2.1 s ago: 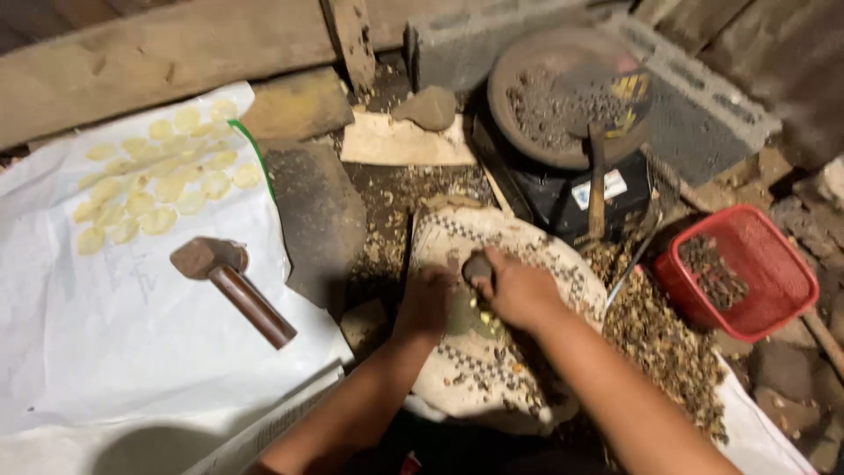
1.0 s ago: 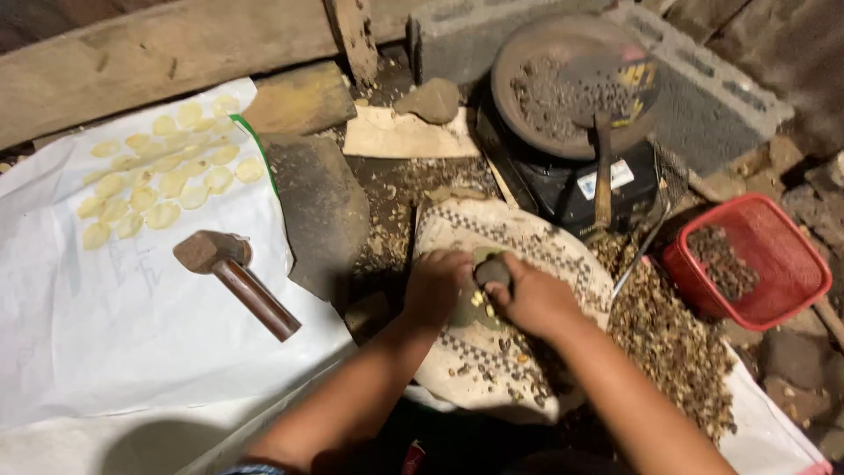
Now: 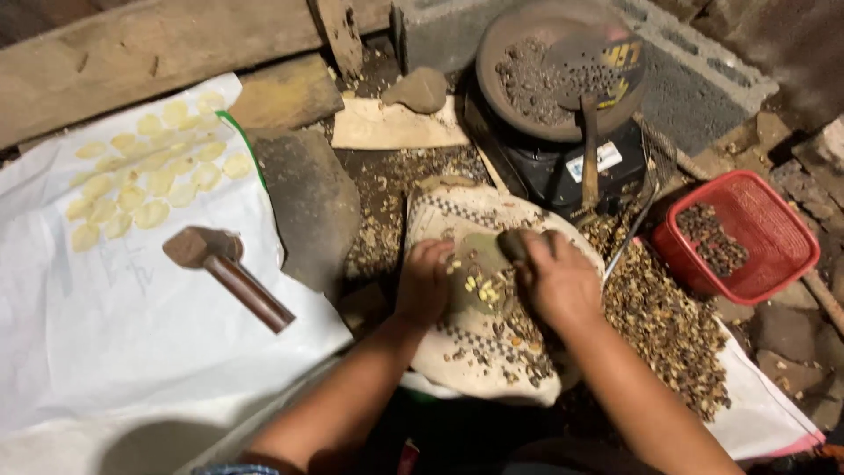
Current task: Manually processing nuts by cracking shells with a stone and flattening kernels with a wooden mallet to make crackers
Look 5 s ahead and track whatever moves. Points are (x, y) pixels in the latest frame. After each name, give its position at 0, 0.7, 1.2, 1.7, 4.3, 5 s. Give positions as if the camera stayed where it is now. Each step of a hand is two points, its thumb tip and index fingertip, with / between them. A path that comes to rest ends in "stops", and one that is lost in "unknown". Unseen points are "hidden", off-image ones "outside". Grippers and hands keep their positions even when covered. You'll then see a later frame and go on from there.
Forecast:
round grey stone: (516, 244) (548, 264) stops
handful of pale yellow kernels: (483, 289) (483, 289) (483, 289) (483, 289) (430, 296) (332, 201)
left hand: (446, 253)/(455, 245) (477, 288)/(474, 289) (460, 307)/(472, 303) (455, 320)/(463, 311) (420, 266)/(438, 256) (349, 158)/(371, 155)
right hand: (522, 263)/(522, 233) (513, 294)/(513, 288) (503, 310)/(498, 298) (493, 291)/(487, 281) (474, 287)/(480, 282) (509, 232)/(491, 213)

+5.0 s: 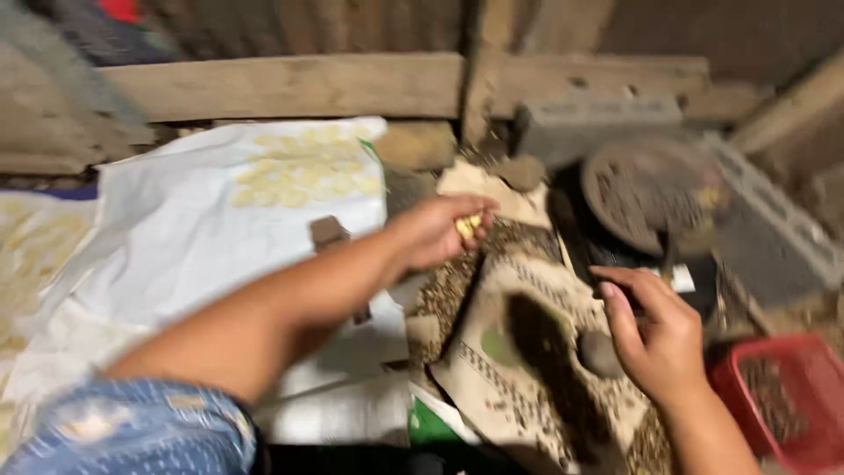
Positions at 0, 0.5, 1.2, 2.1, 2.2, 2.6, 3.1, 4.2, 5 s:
brown mallet: (336, 248) (334, 247) (359, 183) (367, 177) (362, 198) (364, 179) (347, 188) (365, 164) (338, 192)
handful of pale yellow kernels: (468, 226) hidden hidden hidden hidden (296, 208) (303, 204) hidden (271, 211)
left hand: (475, 203)/(490, 206) (301, 212)/(302, 219) (329, 207)/(329, 204) (329, 206)/(329, 204) (320, 218)/(314, 211) (306, 217)/(303, 209) (312, 210)/(310, 207) (309, 212)/(303, 195) (282, 218)/(278, 212)
right hand: (595, 289)/(584, 270) (320, 253)/(351, 243) (356, 189)/(367, 196) (360, 189)/(372, 193) (353, 207)/(381, 201) (348, 188)/(376, 189) (334, 198)/(360, 198) (349, 187)/(359, 197) (325, 204)/(352, 202)

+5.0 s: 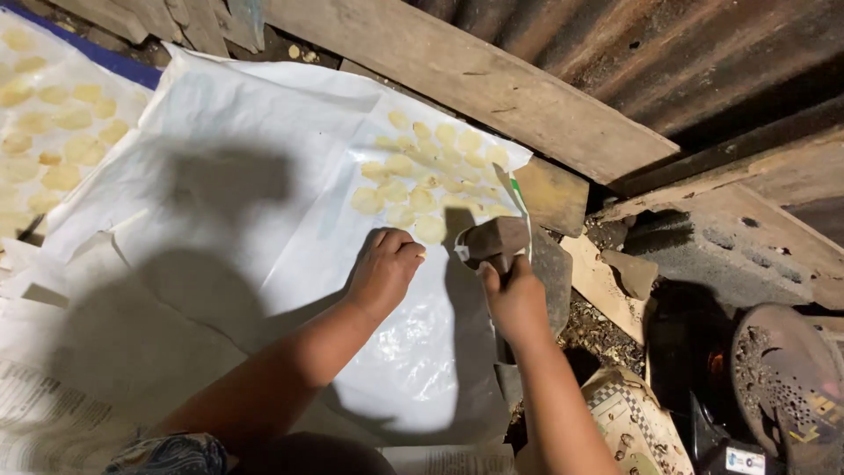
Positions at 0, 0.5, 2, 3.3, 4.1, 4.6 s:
brown mallet: (498, 257) (577, 249) (465, 248) (433, 245) (428, 278) (428, 278)
left hand: (421, 259)/(422, 252) (417, 267)/(419, 254) (393, 255)/(389, 250) (364, 258)/(371, 244) (368, 268)/(379, 254) (400, 361)/(421, 358)
right hand: (482, 268)/(505, 272) (546, 263)/(544, 279) (454, 257)/(471, 264) (420, 258)/(445, 262) (608, 469)/(612, 470) outside

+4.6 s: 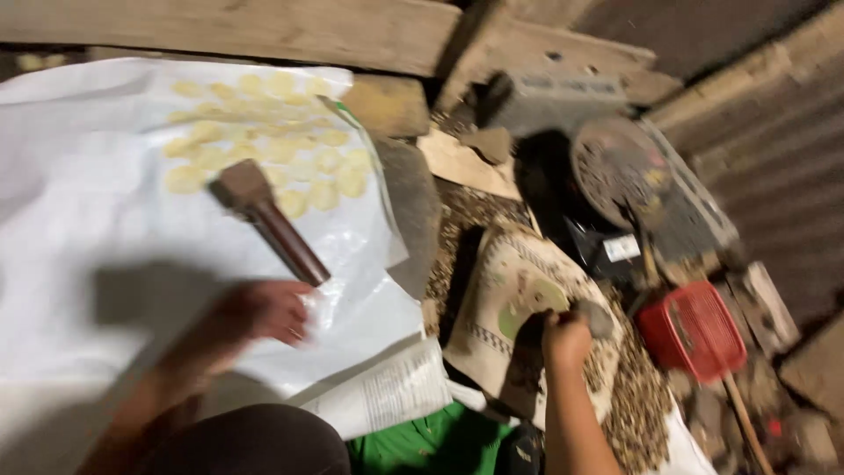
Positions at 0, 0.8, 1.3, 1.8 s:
brown mallet: (268, 218) (281, 221) (451, 175) (398, 187)
left hand: (279, 303)/(304, 294) (211, 280)/(219, 269) (355, 220)/(358, 192) (324, 270)/(323, 246)
right hand: (548, 315)/(555, 319) (281, 248)/(305, 242) (428, 199)/(438, 207) (385, 209)/(406, 213)

